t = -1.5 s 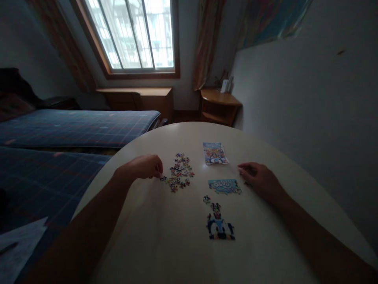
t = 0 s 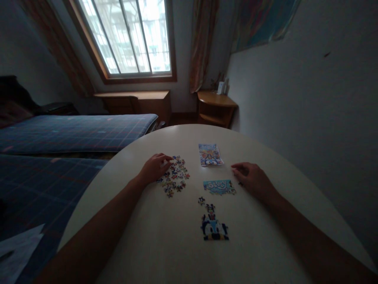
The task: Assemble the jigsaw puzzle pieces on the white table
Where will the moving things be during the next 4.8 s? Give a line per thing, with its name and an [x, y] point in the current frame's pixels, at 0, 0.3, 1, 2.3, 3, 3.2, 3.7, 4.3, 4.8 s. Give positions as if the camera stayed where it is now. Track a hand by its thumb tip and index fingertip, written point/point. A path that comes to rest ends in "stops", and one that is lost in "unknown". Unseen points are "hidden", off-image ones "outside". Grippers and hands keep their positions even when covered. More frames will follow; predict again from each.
left hand: [172, 164]/[173, 161] [173, 165]/[173, 164] [168, 159]/[167, 158] [173, 166]/[178, 159] [172, 168]/[178, 153] [171, 168]/[178, 155] [177, 179]/[182, 168] [185, 177]/[190, 174] [186, 178]/[187, 178]

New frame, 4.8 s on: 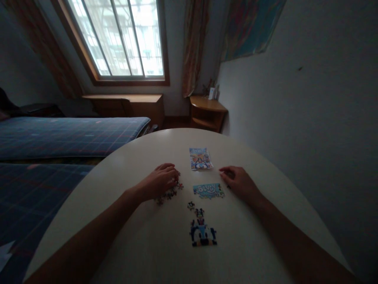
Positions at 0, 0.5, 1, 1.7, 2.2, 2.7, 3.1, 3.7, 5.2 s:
light blue assembled puzzle section: [207, 190] [207, 190] [207, 190] [207, 190] [207, 190] [205, 192] [200, 188] stops
greenish patterned puzzle piece: hidden [190, 190] [193, 197] [197, 196] [196, 195] [197, 197] [197, 200] [196, 197] [197, 195]
left hand: [176, 182]/[177, 182] [191, 189]/[189, 187] [196, 202]/[193, 174] [196, 196]/[194, 192] [191, 196]/[194, 194] [191, 199]/[195, 197] [192, 199]/[194, 199] [191, 207]/[197, 200] [190, 210]/[196, 202]
right hand: [221, 174]/[219, 172] [207, 186]/[203, 182] [195, 207]/[192, 199] [196, 200]/[204, 196] [198, 199]/[201, 195] [208, 200]/[202, 190] [204, 194]/[199, 188] stops

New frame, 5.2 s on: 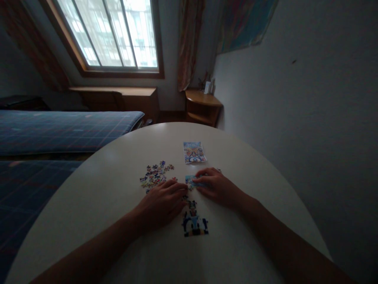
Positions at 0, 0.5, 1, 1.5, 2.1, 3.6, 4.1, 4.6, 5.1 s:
dark reddish patterned puzzle piece: hidden hidden hidden hidden hidden [176, 188] [186, 189] [190, 188] [190, 188]
left hand: [183, 202]/[189, 194] [182, 201]/[189, 195] [177, 190]/[181, 188] [161, 180]/[163, 178] [157, 180]/[160, 178] [173, 187]/[172, 187] [182, 190]/[184, 192] [182, 198]/[192, 192] [180, 197]/[190, 195]
right hand: [198, 188]/[192, 182] [198, 187]/[192, 182] [198, 188]/[192, 182] [198, 188]/[192, 182] [199, 188]/[192, 182] [198, 186]/[193, 180] [190, 194]/[186, 191] [198, 190]/[196, 186] [196, 192]/[194, 188]

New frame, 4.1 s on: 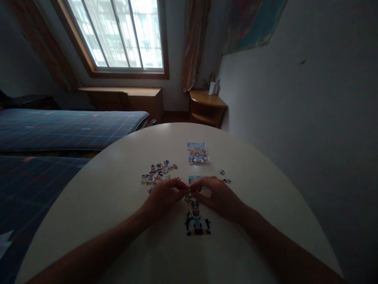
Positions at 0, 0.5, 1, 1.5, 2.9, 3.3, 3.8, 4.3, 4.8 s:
assembled puzzle section with dark blue cartoon figure: [197, 222] [197, 222] [197, 222] [197, 222] [197, 222] [200, 226] [204, 228] stops
dark reddish patterned puzzle piece: [189, 189] [193, 189] [193, 189] [189, 192] [184, 196] hidden hidden hidden hidden
left hand: [186, 190]/[187, 191] [185, 198]/[195, 192] [183, 197]/[193, 195] [183, 198]/[187, 201] [178, 210]/[187, 209] [180, 210]/[189, 209] [180, 202]/[193, 194] [175, 203]/[186, 196] [182, 214]/[193, 209]
right hand: [193, 194]/[189, 191] [201, 190]/[199, 186] [199, 193]/[197, 189] [194, 195]/[191, 191] [196, 212]/[193, 201] [199, 216]/[195, 206] [201, 199]/[199, 195] [202, 198]/[198, 194] [201, 197]/[193, 185]

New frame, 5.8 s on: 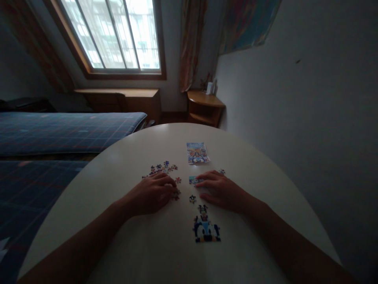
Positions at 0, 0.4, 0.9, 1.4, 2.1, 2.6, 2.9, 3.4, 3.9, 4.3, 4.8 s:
left hand: [171, 195]/[177, 196] [178, 196]/[187, 191] [174, 203]/[188, 197] [178, 209]/[191, 197] [176, 211]/[193, 197] [176, 210]/[192, 198] [176, 211]/[192, 200] [175, 212]/[192, 199] [176, 216]/[192, 204] [162, 179]/[166, 175] [142, 165]/[144, 166]
right hand: [202, 196]/[196, 188] [195, 202]/[193, 197] [194, 201]/[192, 198] [194, 201]/[192, 197] [194, 200]/[192, 197] [194, 201]/[192, 197] [193, 200]/[194, 197] [199, 195]/[198, 194] [205, 188]/[201, 184] [208, 184]/[204, 182] [222, 171]/[219, 171]

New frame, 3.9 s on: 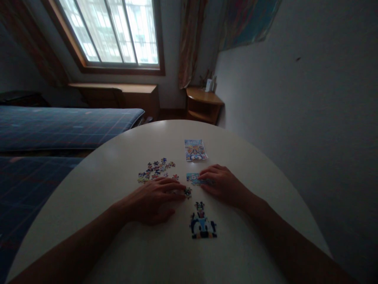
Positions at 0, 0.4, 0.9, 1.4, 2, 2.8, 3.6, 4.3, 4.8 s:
pale yellowish puzzle piece: hidden hidden hidden hidden hidden hidden [151, 174] [186, 192] [195, 190]
left hand: [173, 213]/[189, 201] [159, 175]/[164, 172] [139, 161]/[141, 162] [140, 170]/[141, 173] [140, 172]/[140, 173] [139, 181]/[139, 179] [151, 177]/[150, 179] [183, 191]/[179, 184] [182, 199]/[188, 199]
right hand: [202, 185]/[198, 181] [205, 181]/[201, 179] [220, 168]/[217, 168] [221, 167]/[220, 167] [221, 166]/[220, 166] [220, 167]/[219, 166] [207, 176]/[204, 171] [190, 196]/[186, 190] [197, 194]/[194, 186]

